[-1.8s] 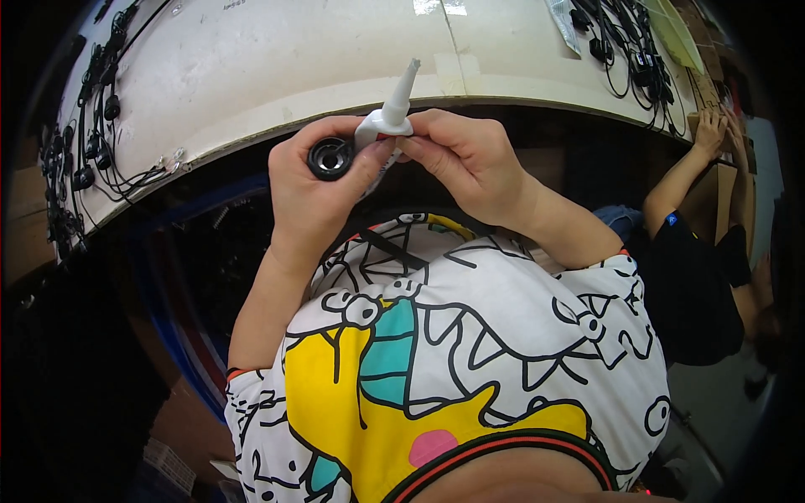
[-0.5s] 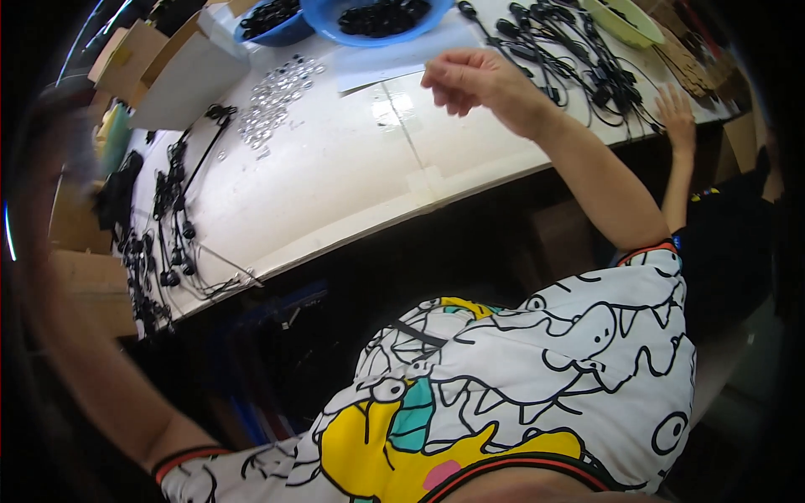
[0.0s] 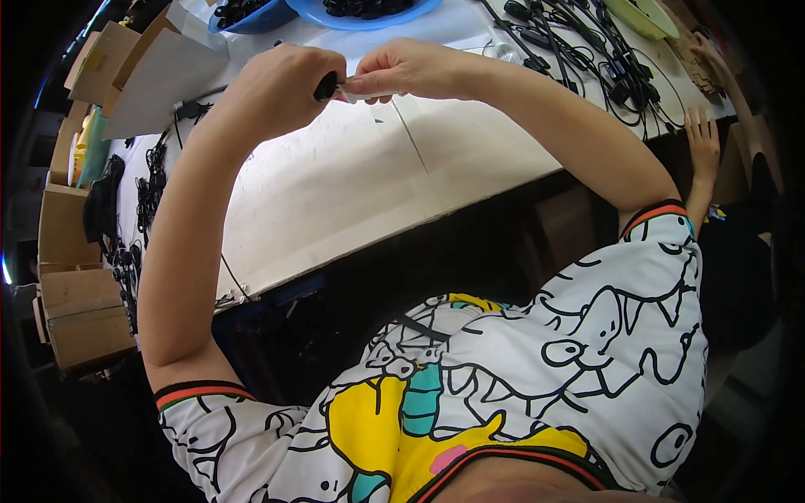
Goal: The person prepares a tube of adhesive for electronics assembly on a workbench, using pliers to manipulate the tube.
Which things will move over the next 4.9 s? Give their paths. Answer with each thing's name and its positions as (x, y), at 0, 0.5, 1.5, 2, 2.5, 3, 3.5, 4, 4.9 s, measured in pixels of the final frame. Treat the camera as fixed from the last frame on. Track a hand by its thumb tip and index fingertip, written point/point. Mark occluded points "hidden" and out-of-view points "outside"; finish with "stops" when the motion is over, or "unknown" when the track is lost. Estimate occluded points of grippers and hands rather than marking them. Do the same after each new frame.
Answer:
white printed adhesive tube: (348, 92) (354, 96) (375, 127) (392, 143) (397, 145) (409, 124) (412, 126) (411, 124) (423, 131)
white tapered nozzle: hidden (415, 85) hidden hidden (417, 150) (430, 130) (434, 134) (427, 130) (438, 133)
black gooseneck lamp with cord: (326, 86) (313, 78) (264, 137) stops
left hand: (323, 90)/(329, 83) (327, 113)/(338, 56) (371, 129)/(365, 125) (382, 145)/(369, 142) (399, 146)/(386, 144) (412, 134)/(404, 132) (421, 136)/(410, 137) stops
right hand: (344, 92)/(359, 103) (400, 82)/(409, 108) (394, 134)/(412, 144) (413, 158)/(430, 143) (420, 160)/(428, 160) (442, 131)/(444, 112) (445, 132)/(445, 118) (440, 122)/(439, 106) (451, 134)/(449, 126)

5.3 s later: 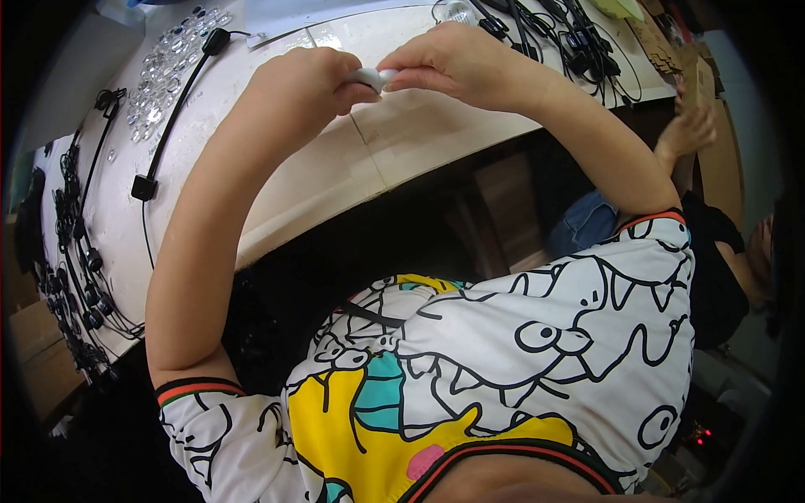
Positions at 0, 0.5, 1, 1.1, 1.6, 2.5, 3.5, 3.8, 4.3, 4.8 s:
white printed adhesive tube: (361, 79) (357, 75) (333, 109) (334, 109) (328, 110) (296, 96) (259, 111) stops
crumpled silver-white adhesive tube: (459, 13) (459, 13) (459, 13) (459, 13) (459, 13) (459, 13) (466, 54) (387, 94) (373, 142) (362, 142)
white tapered nozzle: (389, 75) (402, 67) (402, 65) (405, 63) (416, 49) outside outside stops
white tapered nozzle: hidden hidden hidden hidden hidden hidden (429, 1) (377, 4) (392, 137) (378, 135)
left hand: (367, 92)/(350, 92) (369, 89)/(355, 98) (388, 86)/(368, 101) (385, 84)/(369, 100) (381, 89)/(359, 102) (332, 88)/(329, 89) (359, 53)/(350, 27) (383, 50)/(395, 40) (359, 147)/(366, 124) (347, 144)/(344, 138)
right hand: (398, 76)/(393, 66) (402, 68)/(406, 57) (411, 72)/(419, 57) (408, 71)/(416, 53) (416, 61)/(415, 46) outside (445, 25)/(455, 20) (424, 36)/(403, 39) (388, 146)/(408, 157) (389, 144)/(402, 133)

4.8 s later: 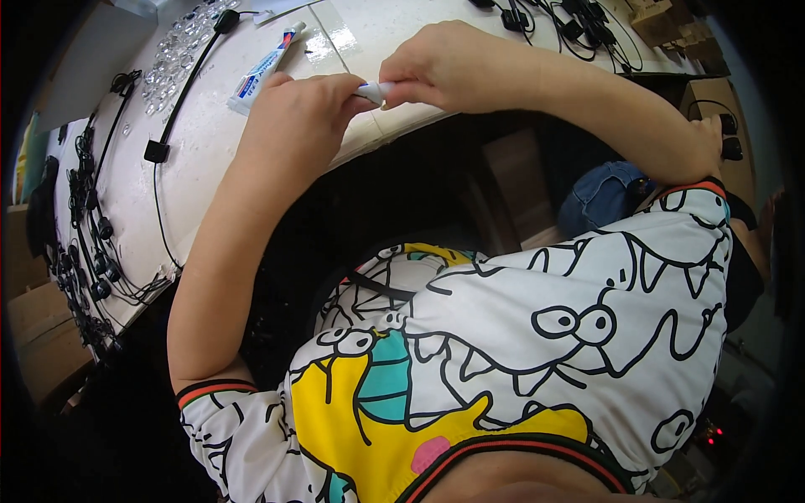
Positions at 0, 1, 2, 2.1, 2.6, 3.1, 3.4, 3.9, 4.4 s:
crumpled silver-white adhesive tube: (366, 93) (369, 73) (374, 34) (377, 31) (384, 30) (393, 26) (396, 28) (398, 20) (410, 13)
white tapered nozzle: (386, 89) (393, 70) (403, 24) (403, 26) (422, 13) (425, 17) (433, 12) (427, 15) (439, 13)
left hand: (353, 99)/(350, 94) (356, 84)/(353, 82) (377, 40)/(372, 42) (373, 44)/(365, 44) (392, 30)/(385, 36) (389, 56)/(379, 38) (398, 55)/(392, 46) (385, 49)/(380, 30) (399, 43)/(391, 31)
right hand: (399, 101)/(414, 90) (393, 80)/(395, 52) (421, 30)/(435, 21) (414, 33)/(418, 14) (434, 19)/outside (437, 22)/(455, 21) (455, 15)/(470, 13) (441, 26)/(461, 22) (461, 13)/(475, 12)

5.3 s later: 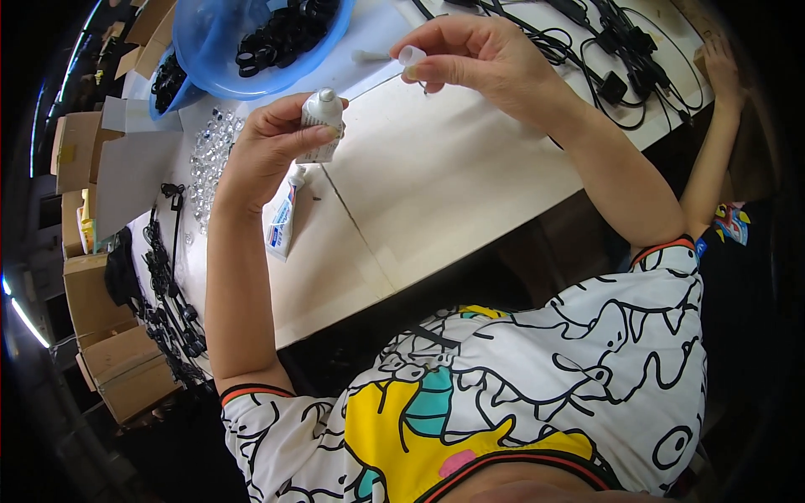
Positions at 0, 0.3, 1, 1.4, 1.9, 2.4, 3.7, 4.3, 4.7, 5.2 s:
white printed adhesive tube: (284, 216) (284, 216) (284, 216) (284, 216) (288, 191) (319, 276) (379, 288) (377, 285) (379, 274) (375, 256)
crumpled silver-white adhesive tube: (320, 128) (321, 119) (326, 104) (297, 124) stops
white tapered nozzle: (411, 58) (412, 68) (412, 66) (421, 73) (352, 143) (336, 213) (396, 236) (397, 207) (398, 197) (388, 192)
left hand: (330, 133)/(336, 105) (324, 134)/(342, 102) (326, 107)/(329, 86) (293, 126)/(282, 107) (295, 187)/(294, 172) (309, 248)/(317, 221) (395, 269)/(383, 239) (392, 265)/(386, 230) (393, 257)/(383, 225) (387, 248)/(377, 217)
right hand: (415, 69)/(399, 57) (417, 81)/(405, 72) (418, 81)/(403, 63) (428, 89)/(411, 71) (362, 151)/(341, 134) (345, 227)/(324, 209) (403, 266)/(382, 242) (401, 252)/(386, 233) (389, 241)/(375, 221) (383, 222)/(369, 207)

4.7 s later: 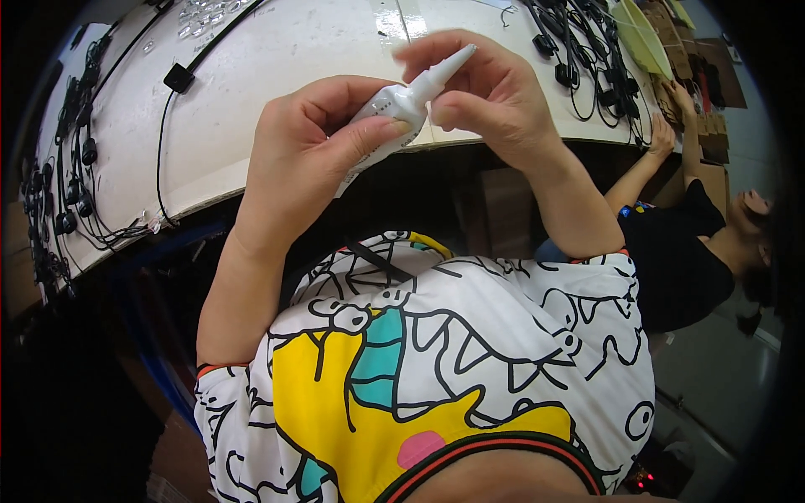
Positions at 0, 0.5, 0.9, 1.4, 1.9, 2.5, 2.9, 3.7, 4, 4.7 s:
white printed adhesive tube: (379, 133) (379, 116) (377, 137) (371, 123) (362, 141) (365, 116) (375, 97) (314, 76) (314, 76) hidden
white tapered nozzle: (443, 72) (431, 65) (435, 64) (427, 50) (421, 51) (424, 37) (420, 37) hidden hidden hidden
left hand: (399, 125)/(396, 98) (395, 116)/(393, 89) (400, 116)/(396, 93) (399, 104)/(394, 84) (394, 106)/(389, 90) (395, 82)/(386, 69) (389, 85)/(380, 68) (374, 23)/(364, 4) (401, 5)/outside (379, 21)/outside
right hand: (427, 92)/(409, 78) (436, 71)/(411, 64) (432, 71)/(409, 72) (430, 53)/(405, 59) (425, 52)/(399, 64) (431, 36)/(404, 47) (415, 48)/(393, 42) outside outside outside

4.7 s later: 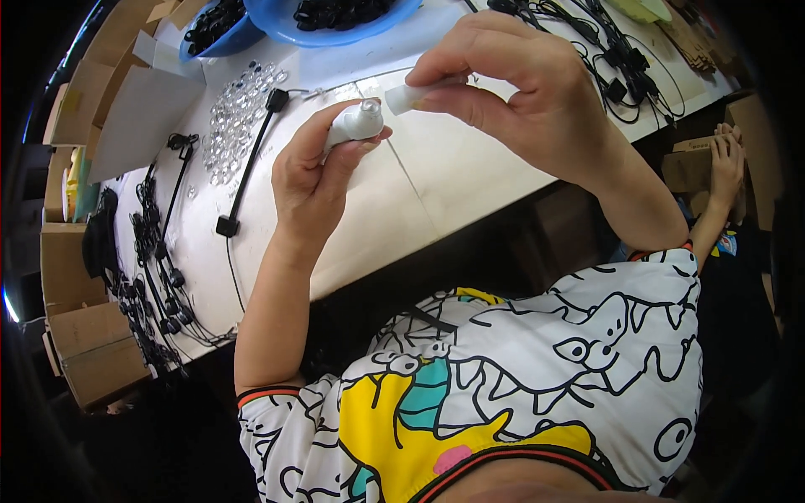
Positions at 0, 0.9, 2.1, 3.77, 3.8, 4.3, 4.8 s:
crumpled silver-white adhesive tube: (351, 128) (327, 179) (316, 169) (322, 163) (324, 161) (316, 158) (309, 154)
white tapered nozzle: (415, 94) (395, 116) (388, 89) (393, 84) (392, 84) (385, 79) (379, 70)
left hand: (364, 143)/(361, 105) (392, 149)/(392, 122) (389, 144)/(397, 127) (399, 142)/(402, 122) (402, 143)/(403, 123) (394, 133)/(400, 128) (390, 126)/(393, 122)
right hand: (435, 99)/(422, 78) (417, 136)/(399, 116) (393, 121)/(373, 101) (383, 102)/(391, 101) (383, 103)/(390, 103) (383, 92)/(378, 98) (376, 86)/(368, 89)

